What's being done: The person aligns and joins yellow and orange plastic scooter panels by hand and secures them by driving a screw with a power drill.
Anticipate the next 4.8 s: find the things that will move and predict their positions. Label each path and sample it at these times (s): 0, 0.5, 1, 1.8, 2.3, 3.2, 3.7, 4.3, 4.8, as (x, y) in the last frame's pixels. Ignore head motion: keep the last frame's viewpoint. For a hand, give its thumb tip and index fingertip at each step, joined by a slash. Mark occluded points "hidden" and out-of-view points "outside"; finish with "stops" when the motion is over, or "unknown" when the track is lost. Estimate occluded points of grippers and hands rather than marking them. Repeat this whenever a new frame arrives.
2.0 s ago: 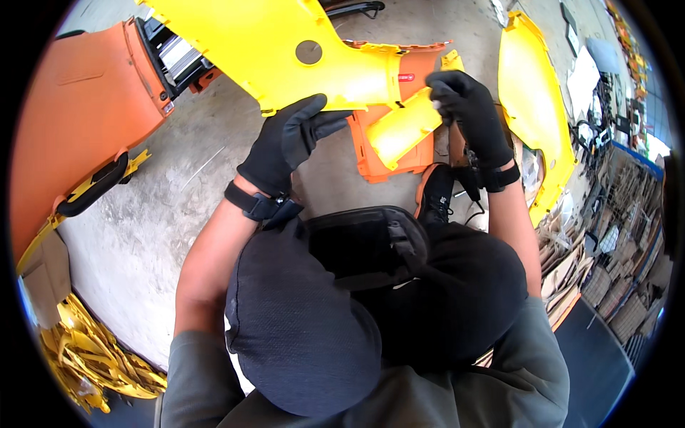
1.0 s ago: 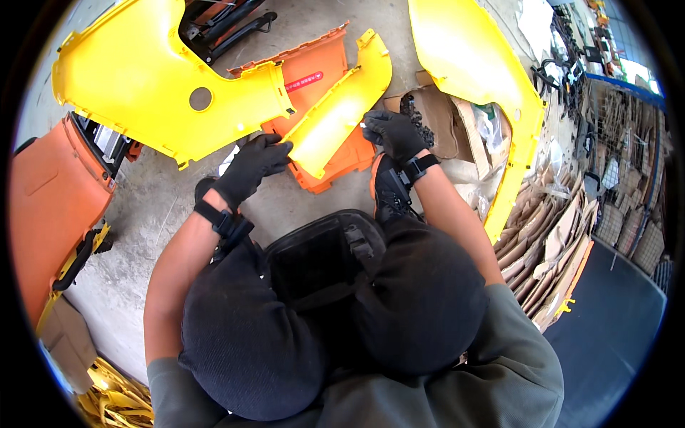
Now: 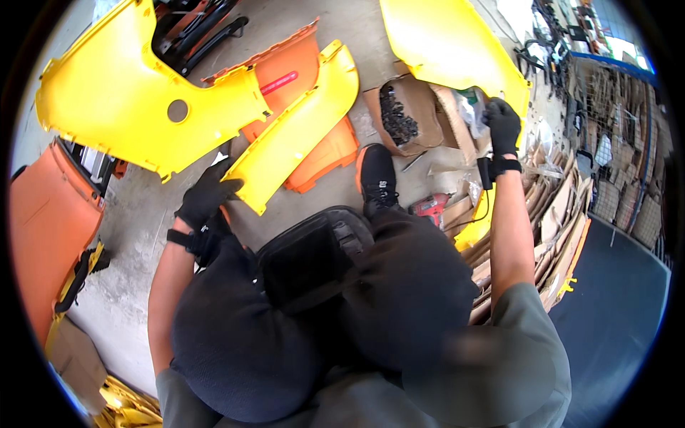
small white clip: hidden (373, 135) (365, 133) (360, 143) (352, 134) (341, 123) (340, 125) hidden hidden
left hand: (238, 181)/(241, 165) (252, 172)/(258, 158) (249, 170)/(254, 159) (267, 172)/(260, 160) (262, 185)/(263, 172) stops
right hand: (489, 103)/(486, 100) (380, 133)/(366, 123) (371, 137)/(361, 127) (361, 146)/(353, 140) (355, 139)/(347, 131) (344, 128)/(343, 123) (345, 129)/(344, 124) (342, 124)/(341, 123) (340, 124)/(335, 124)

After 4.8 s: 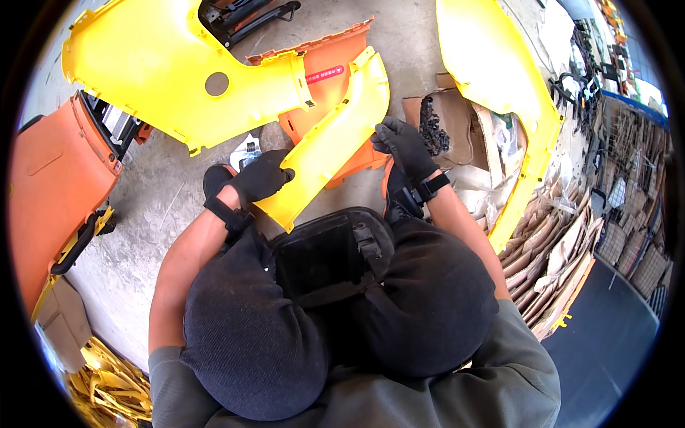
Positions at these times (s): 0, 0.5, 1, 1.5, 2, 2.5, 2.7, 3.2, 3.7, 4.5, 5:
narrow curved yellow panel: (340, 135) (341, 135) (337, 137) (337, 138) (336, 137) (337, 140) (337, 143) (340, 150) (355, 130) (356, 131) (348, 119)
left hand: (291, 172)/(291, 158) (291, 174)/(292, 160) (291, 172)/(294, 159) (292, 173)/(295, 160) (291, 173)/(295, 159) (300, 181)/(301, 174) (301, 183)/(303, 178) (304, 190)/(307, 185) (300, 172)/(301, 153) (304, 171)/(308, 151) (302, 168)/(307, 153)
right hand: (377, 127)/(372, 126) (378, 126)/(371, 126) (379, 126)/(374, 130) (378, 127)/(375, 134) (377, 127)/(373, 135) (388, 121)/(378, 118) (388, 120)/(378, 118) (389, 126)/(385, 133) (394, 128)/(391, 132) (389, 121)/(388, 129) (367, 144)/(361, 146)

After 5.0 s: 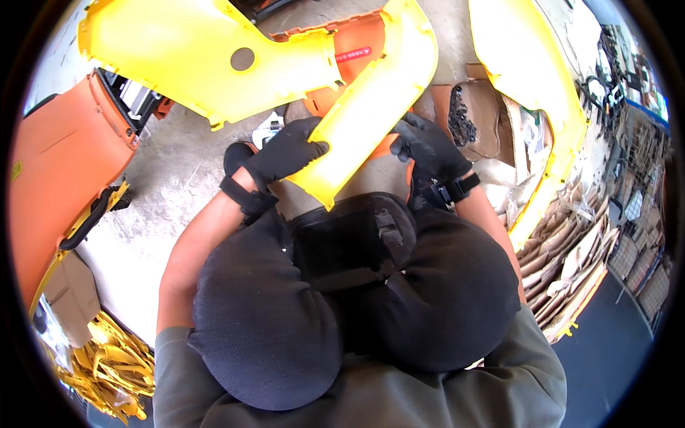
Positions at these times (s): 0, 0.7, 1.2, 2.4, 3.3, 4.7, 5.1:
wide yellow panel with round hole: (198, 51) (197, 51) (151, 40) hidden hidden (220, 35) (184, 67)
narrow curved yellow panel: (377, 102) (409, 103) (516, 104) hidden hidden (626, 266) (613, 317)
left hand: (328, 148)/(333, 133) (266, 86)/(289, 78) (204, 92)/(237, 72) outside/(116, 399) unknown
right hand: (395, 128)/(389, 130) (403, 122)/(401, 120) (527, 122)/(513, 120) unknown

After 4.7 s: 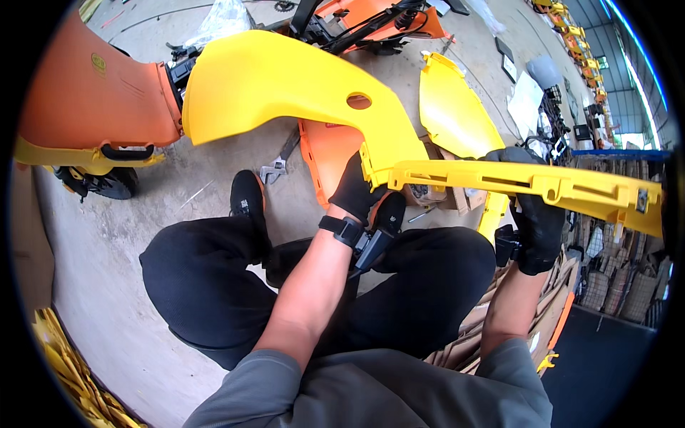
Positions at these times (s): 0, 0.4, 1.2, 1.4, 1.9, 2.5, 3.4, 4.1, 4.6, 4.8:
wide yellow panel with round hole: (294, 77) (270, 85) (320, 18) (308, 40) (328, 77) (315, 94) (325, 101) (314, 107) (321, 118) (325, 121)
narrow curved yellow panel: (530, 184) (535, 208) (568, 223) (571, 228) (528, 211) (521, 203) (514, 230) (497, 226) (482, 228) (480, 224)
left hand: (397, 171)/(398, 152) (307, 134)/(341, 118) (516, 93)/(514, 73) (540, 90)/(536, 96) (451, 112)/(445, 88) (437, 105)/(445, 106) (458, 153)/(445, 126) (445, 160)/(436, 137) (441, 183)/(428, 157) (443, 186)/(434, 161)
right hand: (508, 184)/(511, 162) (506, 180)/(501, 167) (551, 202)/(566, 185) (563, 214)/(579, 206) (574, 229)/(568, 204) (560, 232)/(545, 227) (530, 195)/(515, 179) (570, 268)/(566, 249) (466, 183)/(464, 155) (466, 188)/(459, 159)

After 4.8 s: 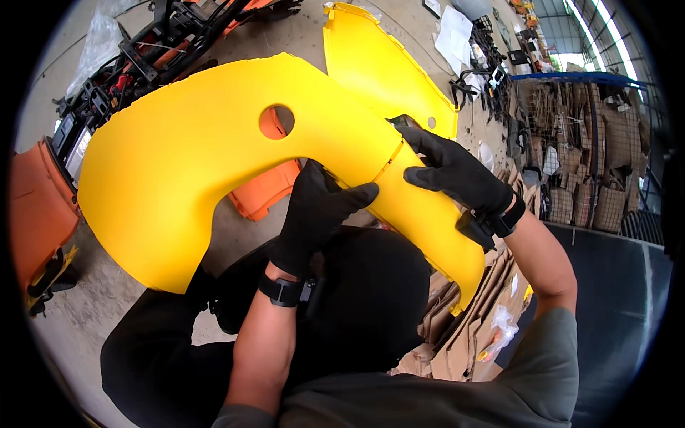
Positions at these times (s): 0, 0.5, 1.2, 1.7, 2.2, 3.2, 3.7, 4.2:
wide yellow panel with round hole: (203, 144) (205, 143) (207, 148) (209, 156) (210, 155) (221, 155) (238, 148) (224, 134)
narrow curved yellow panel: (433, 219) (433, 222) (433, 227) (438, 227) (438, 225) (427, 221) (434, 222) (443, 207)
left hand: (376, 185)/(359, 148) (373, 188)/(356, 153) (372, 199)/(355, 150) (375, 206)/(362, 158) (374, 203)/(360, 163) (370, 195)/(362, 177) (368, 197)/(357, 174) (357, 163)/(354, 145)
right hand: (408, 177)/(392, 135) (402, 173)/(385, 137) (403, 174)/(389, 137) (406, 176)/(392, 146) (401, 173)/(391, 150) (408, 178)/(398, 150) (402, 170)/(388, 150) (438, 128)/(428, 104)

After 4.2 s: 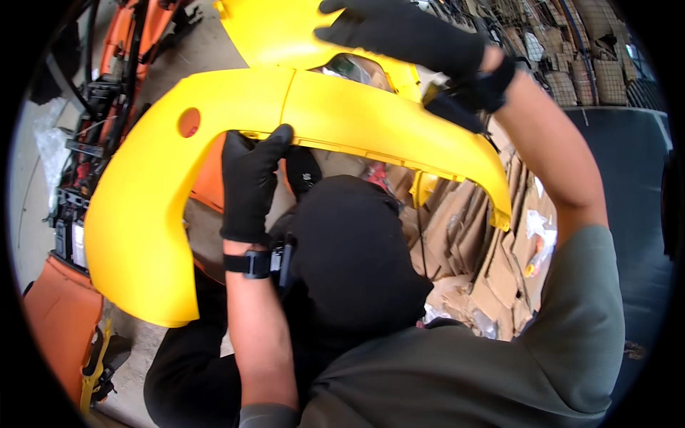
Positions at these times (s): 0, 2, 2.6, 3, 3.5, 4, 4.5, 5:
wide yellow panel with round hole: (150, 171) (155, 182) (205, 316) (182, 292) (179, 321) (180, 328) (202, 337) (199, 350)
narrow curved yellow panel: (401, 128) outside outside hidden hidden hidden hidden (38, 137)
left hand: (281, 127)/(276, 110) (379, 46)/(333, 20) (205, 145)/(113, 138) (75, 47)/(49, 98) unknown
right hand: (337, 48)/(319, 30) (348, 47)/(341, 19) (304, 95)/(256, 30) unknown

